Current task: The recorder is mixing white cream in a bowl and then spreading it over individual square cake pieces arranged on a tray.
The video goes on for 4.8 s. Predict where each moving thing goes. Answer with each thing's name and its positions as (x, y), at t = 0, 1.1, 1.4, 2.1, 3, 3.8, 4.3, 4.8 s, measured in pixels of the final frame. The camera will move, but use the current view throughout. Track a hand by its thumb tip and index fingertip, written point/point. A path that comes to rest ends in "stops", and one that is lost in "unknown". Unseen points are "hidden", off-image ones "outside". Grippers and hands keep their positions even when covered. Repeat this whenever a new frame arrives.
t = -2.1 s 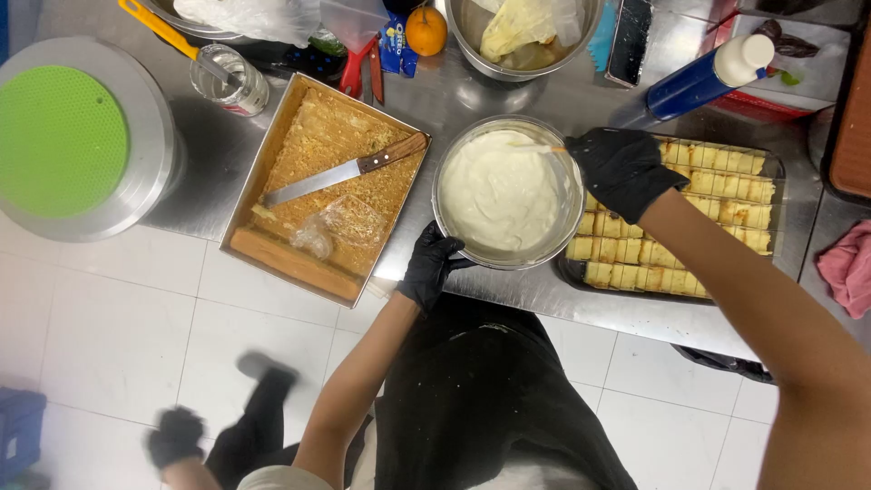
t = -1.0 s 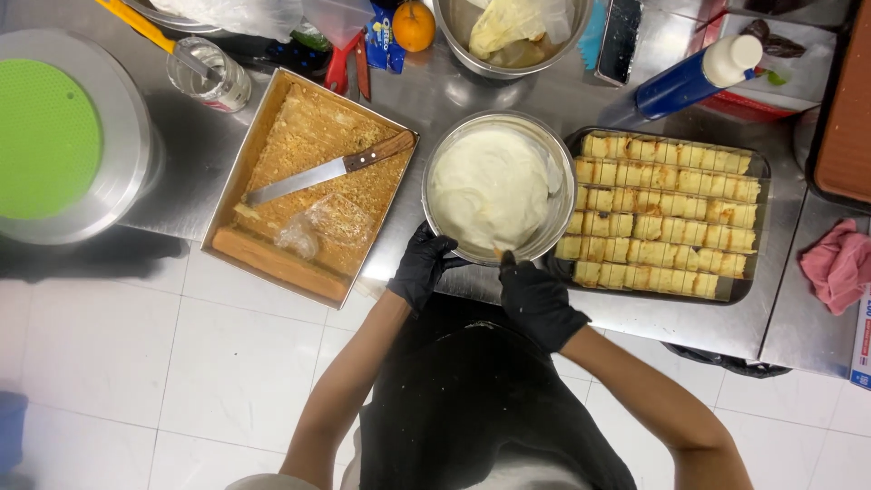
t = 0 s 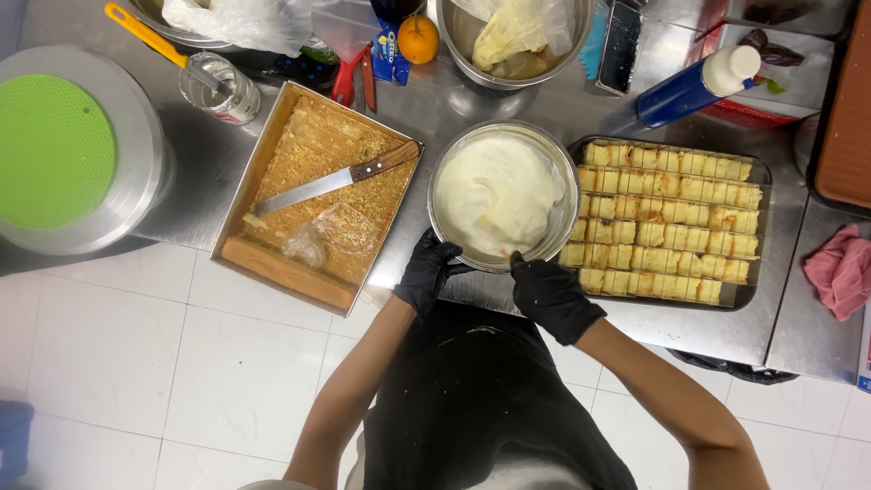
wooden-handled spatula: (506, 252) (512, 220) (510, 231) (571, 186) (525, 208) (536, 214) (490, 251) (526, 206)
right hand: (532, 276)/(519, 243) (528, 250)/(532, 257) (534, 255)/(525, 236) (591, 202)/(596, 203) (542, 237)/(540, 232) (541, 235)/(550, 246) (488, 263)/(495, 266) (525, 227)/(534, 206)

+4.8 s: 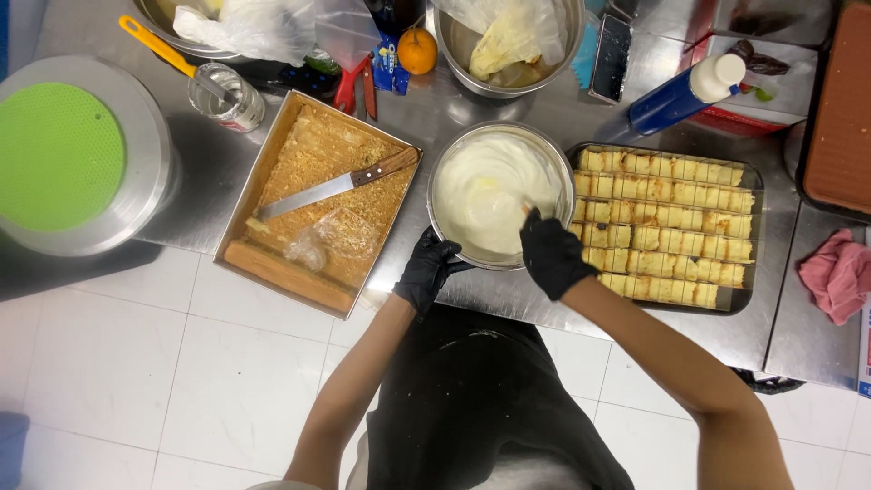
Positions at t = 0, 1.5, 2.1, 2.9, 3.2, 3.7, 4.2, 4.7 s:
wooden-handled spatula: (527, 208) (531, 224) (506, 202) (522, 194) (494, 228) (518, 186) (539, 154) (502, 216)
right hand: (525, 229)/(534, 208) (520, 236)/(524, 243) (520, 233)/(505, 209) (532, 215)/(533, 216) (505, 236)/(506, 238) (534, 201)/(524, 190) (562, 165)/(546, 153) (521, 230)/(506, 238)

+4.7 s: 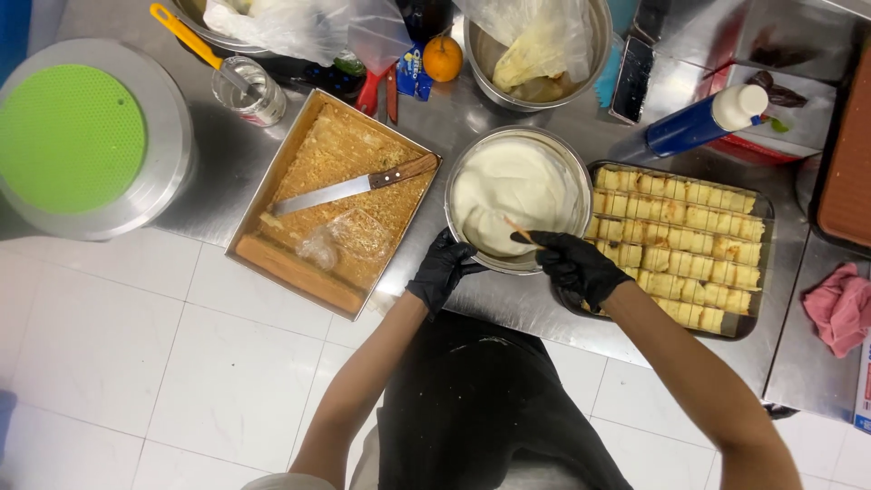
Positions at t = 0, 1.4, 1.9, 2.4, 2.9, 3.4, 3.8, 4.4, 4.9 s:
wooden-handled spatula: (519, 229) (539, 216) (490, 248) (545, 211) (500, 248) (541, 211) (513, 245) (525, 235) (542, 210)
right hand: (538, 244)/(521, 250) (544, 242)/(548, 215) (497, 270)/(501, 258) (540, 237)/(539, 212) (512, 249)/(517, 281) (537, 229)/(540, 218) (523, 249)/(524, 241) (531, 254)/(540, 233) (539, 245)/(536, 225)

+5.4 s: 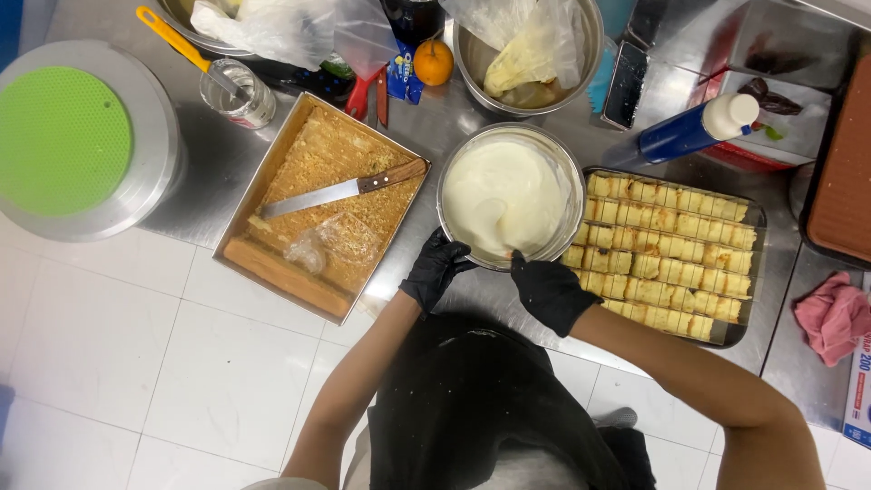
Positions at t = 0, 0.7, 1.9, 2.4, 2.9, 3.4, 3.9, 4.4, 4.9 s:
wooden-handled spatula: (509, 249) (513, 260) (515, 206) (526, 237) (497, 223) (535, 232) (511, 242) (534, 258) (551, 245)
right hand: (526, 256)/(530, 264) (532, 268)/(532, 282) (534, 237)/(522, 206) (535, 260)/(536, 241) (511, 241)/(508, 227) (528, 248)/(538, 245) (527, 259)/(523, 252) (562, 269)/(561, 269) (567, 274)/(571, 261)

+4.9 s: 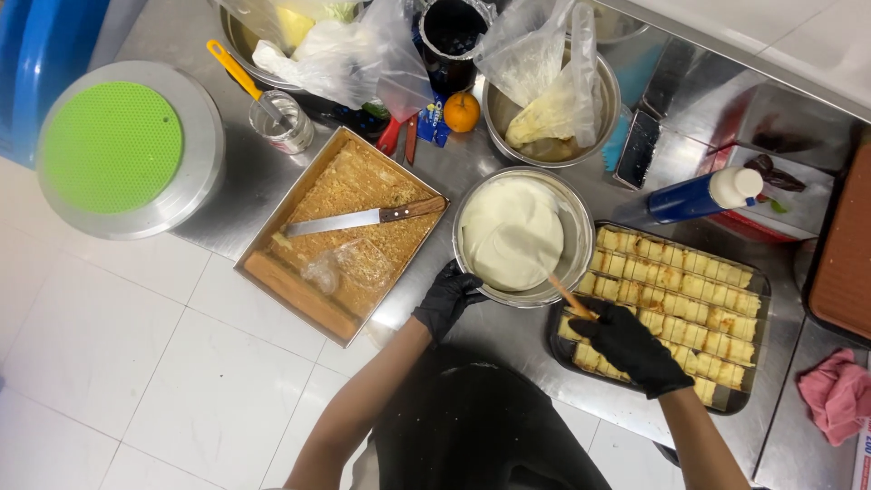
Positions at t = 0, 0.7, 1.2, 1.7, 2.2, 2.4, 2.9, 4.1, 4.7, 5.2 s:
wooden-handled spatula: (561, 287) (539, 273) (535, 270) (538, 250) (578, 193) (587, 280) (557, 263) (576, 241) (584, 222) (547, 247)
right hand: (574, 316)/(579, 305) (547, 296)/(547, 289) (554, 287)/(548, 270) (562, 264)/(540, 239) (595, 189)/(626, 199) (613, 292)/(613, 292) (582, 277)/(554, 272) (604, 267)/(601, 261) (598, 231)/(606, 238) (569, 257)/(546, 258)

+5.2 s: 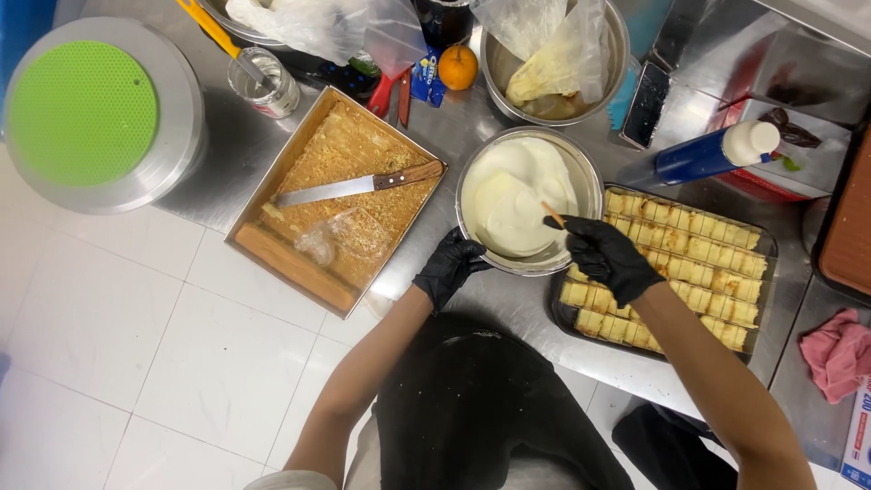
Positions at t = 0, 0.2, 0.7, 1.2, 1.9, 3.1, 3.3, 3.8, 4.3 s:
wooden-handled spatula: (551, 212) (590, 221) (588, 229) (565, 223) (534, 215) (501, 246) (548, 241) (520, 218) (512, 250)
right hand: (574, 222)/(550, 225) (600, 250)/(592, 234) (627, 247)/(638, 258) (580, 226)/(618, 246) (555, 227)/(539, 241) (518, 266)/(516, 251) (557, 257)/(563, 239) (529, 237)/(530, 221) (531, 246)/(546, 230)

